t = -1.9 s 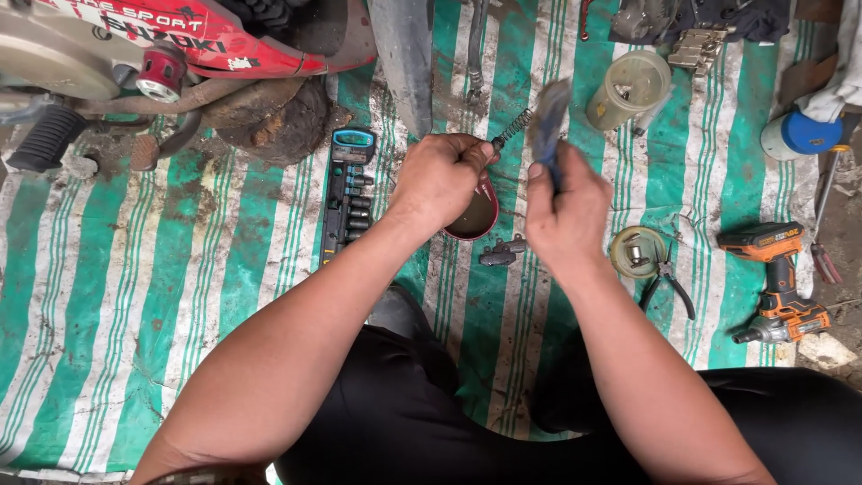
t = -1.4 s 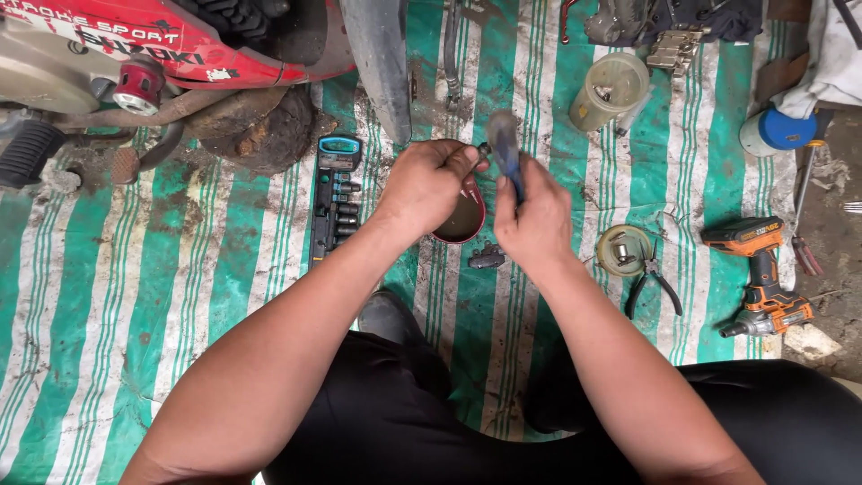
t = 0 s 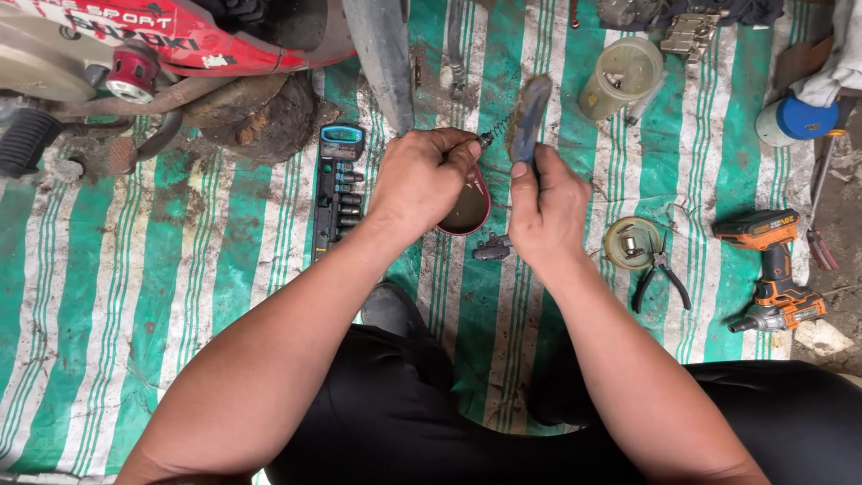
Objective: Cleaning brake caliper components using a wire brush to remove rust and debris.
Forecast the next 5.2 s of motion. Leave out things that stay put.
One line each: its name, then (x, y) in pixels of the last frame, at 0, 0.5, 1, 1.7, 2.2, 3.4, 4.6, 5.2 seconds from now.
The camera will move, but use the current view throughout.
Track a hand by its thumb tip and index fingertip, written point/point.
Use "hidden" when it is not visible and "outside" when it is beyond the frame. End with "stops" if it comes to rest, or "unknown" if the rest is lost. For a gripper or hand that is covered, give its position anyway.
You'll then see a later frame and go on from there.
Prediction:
blue-handled wire brush: (525, 133) (517, 133) (520, 153) (606, 116) (558, 119) (525, 154) (551, 147) (535, 136)
metal brake piston with coil spring: (488, 137) (488, 132) (489, 133) (515, 157) (499, 141) (489, 135) (505, 137) (496, 130)
left hand: (472, 141)/(480, 141) (478, 137)/(490, 138) (477, 139)/(487, 144) (495, 158)/(510, 175) (485, 146)/(495, 155) (476, 138)/(489, 145) (488, 142)/(498, 146) (486, 137)/(497, 135)
right hand: (528, 164)/(519, 165) (516, 155)/(513, 153) (522, 173)/(519, 171) (548, 143)/(550, 125) (539, 151)/(530, 152) (515, 172)/(519, 169) (552, 167)/(538, 163) (529, 158)/(528, 162)

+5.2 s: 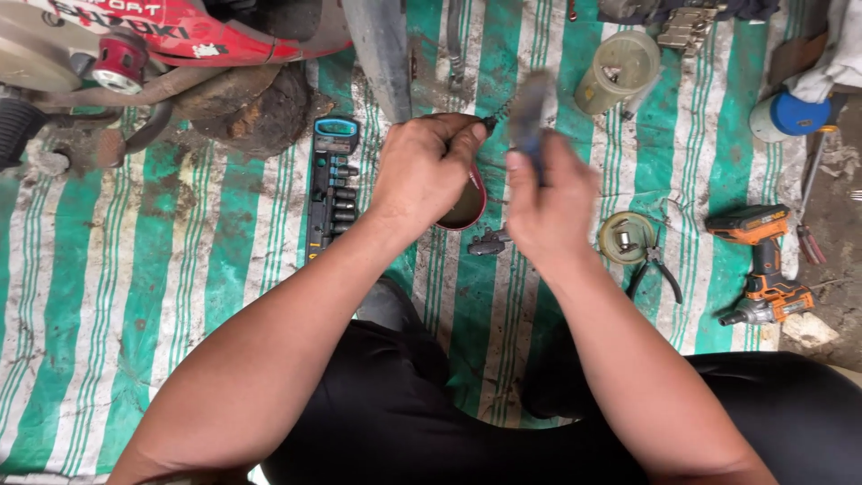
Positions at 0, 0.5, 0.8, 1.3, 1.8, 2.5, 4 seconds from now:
blue-handled wire brush: (529, 129) (523, 144) (518, 152) (639, 116) (657, 125) (686, 142) (664, 199)
metal brake piston with coil spring: (490, 123) (483, 117) (485, 118) (524, 160) (525, 163) (537, 168) (519, 161)
left hand: (480, 129)/(491, 128) (472, 123)/(483, 135) (474, 122)/(483, 138) (500, 156)/(516, 181) (517, 170)/(522, 167) (528, 186)/(526, 163) (505, 169)/(527, 145)
right hand: (523, 151)/(522, 155) (515, 164)/(513, 172) (509, 171)/(517, 172) (585, 149)/(567, 133) (571, 156)/(576, 150) (581, 155)/(584, 153) (544, 179)/(563, 174)

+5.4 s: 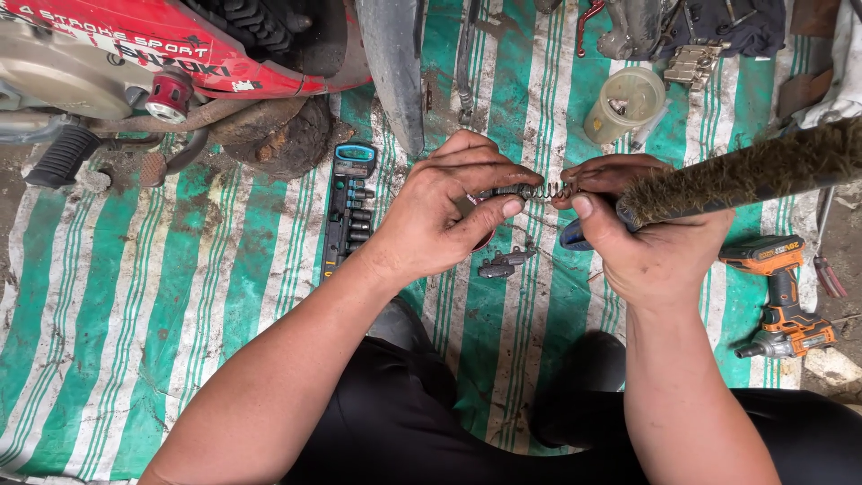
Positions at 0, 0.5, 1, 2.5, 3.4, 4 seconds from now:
blue-handled wire brush: (687, 191) (692, 173) (680, 161) (679, 171) (635, 151) (645, 139)
metal brake piston with coil spring: (531, 193) (536, 192) (539, 190) (539, 187) (522, 178) (545, 166)
left hand: (521, 203)/(538, 181) (528, 206)/(542, 178) (534, 210)/(543, 176) (531, 203)/(545, 176) (510, 185)/(523, 164) (468, 185)/(492, 145)
right hand: (577, 191)/(587, 190) (583, 186)/(592, 183) (589, 181)/(597, 175) (592, 175)/(597, 177) (559, 169)/(561, 169) (580, 153)/(589, 148)

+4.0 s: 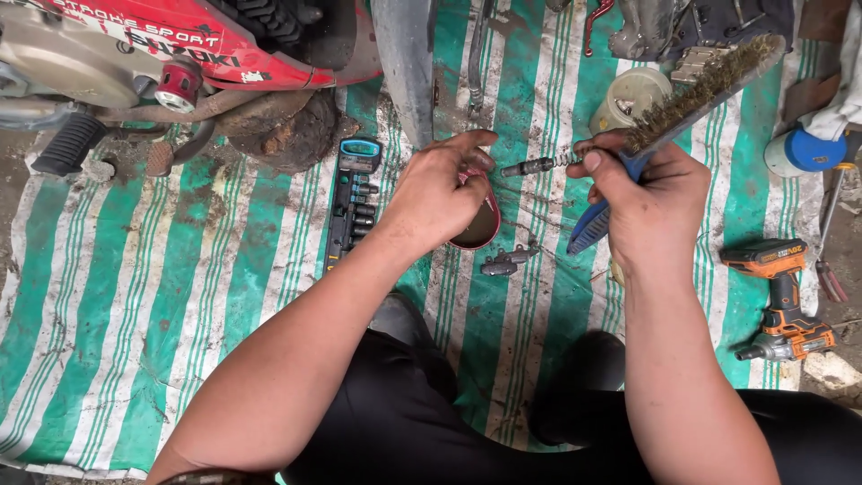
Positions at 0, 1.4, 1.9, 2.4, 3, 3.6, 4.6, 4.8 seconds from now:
blue-handled wire brush: (653, 139) (649, 139) (643, 135) (634, 136) (622, 142) (617, 142) (623, 147) (627, 148)
metal brake piston with coil spring: (552, 163) (572, 160) (565, 160) (562, 158) (559, 169) (540, 169) (530, 185) (533, 184)
right hand: (587, 152)/(597, 146) (599, 151)/(606, 147) (591, 149)/(598, 145) (589, 152)/(596, 149) (586, 157)/(591, 152) (572, 162)/(577, 150) (563, 178)/(571, 164) (568, 177)/(575, 161)

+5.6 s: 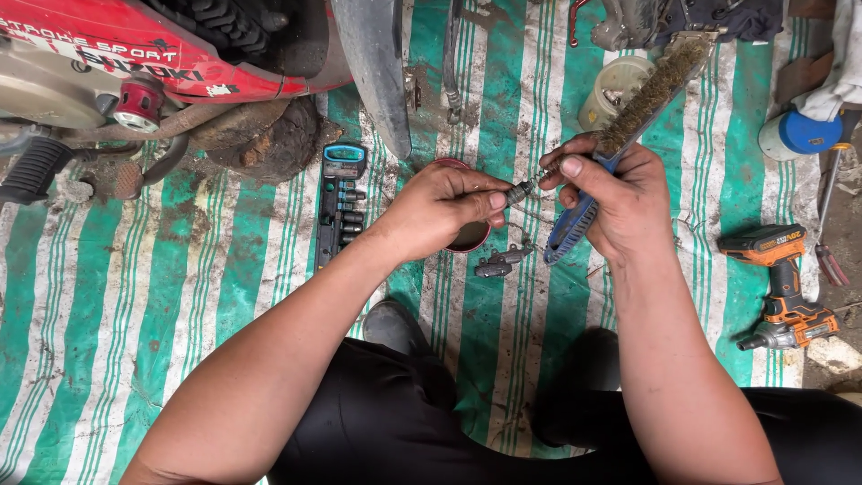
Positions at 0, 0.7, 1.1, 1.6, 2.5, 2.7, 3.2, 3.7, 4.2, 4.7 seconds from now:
blue-handled wire brush: (620, 141) (538, 155) (536, 138) (516, 145) (502, 154) (524, 139) (500, 145) (506, 183) (526, 139) (512, 126)
metal brake piston with coil spring: (525, 187) (498, 144) (491, 144) (489, 149) (479, 146) (483, 138) (478, 149) (478, 148) (481, 133) (484, 140)
left hand: (499, 199)/(513, 196) (493, 169)/(487, 158) (482, 168)/(478, 146) (484, 173)/(480, 154) (476, 160)/(474, 147) (475, 162)/(472, 151) (475, 163)/(472, 153) (471, 159)/(474, 155) (478, 167)/(474, 151) (471, 162)/(469, 141)
right hand: (564, 166)/(570, 154) (533, 187)/(529, 176) (530, 177)/(526, 161) (513, 175)/(512, 152) (494, 188)/(500, 164) (510, 179)/(512, 161) (497, 176)/(499, 161) (492, 200)/(492, 187) (508, 177)/(514, 160) (502, 163)/(508, 140)

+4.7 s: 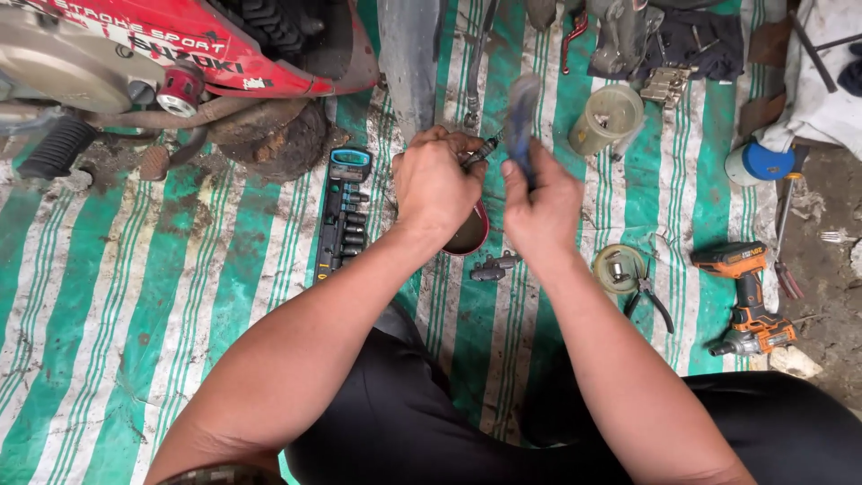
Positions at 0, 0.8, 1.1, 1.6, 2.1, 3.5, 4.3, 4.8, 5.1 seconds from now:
blue-handled wire brush: (519, 132) (510, 139) (574, 146) (570, 131) (529, 152) (543, 178) (709, 157) (696, 149) (716, 152)
metal brake piston with coil spring: (492, 144) (485, 144) (500, 143) (514, 161) (498, 150) (481, 145) (623, 191) (609, 181) (614, 181)
left hand: (479, 164)/(478, 145) (481, 158)/(482, 142) (486, 165)/(489, 147) (498, 176)/(503, 166) (488, 168)/(492, 159) (483, 151)/(488, 144) (599, 204)/(600, 162) (598, 185)/(580, 148) (594, 174)/(593, 149)
right hand: (508, 165)/(514, 145) (508, 172)/(514, 157) (543, 147)/(538, 151) (540, 130)/(540, 129) (522, 185)/(520, 192) (526, 198)/(534, 194) (648, 202)/(648, 191) (627, 191)/(639, 182) (624, 206)/(645, 187)

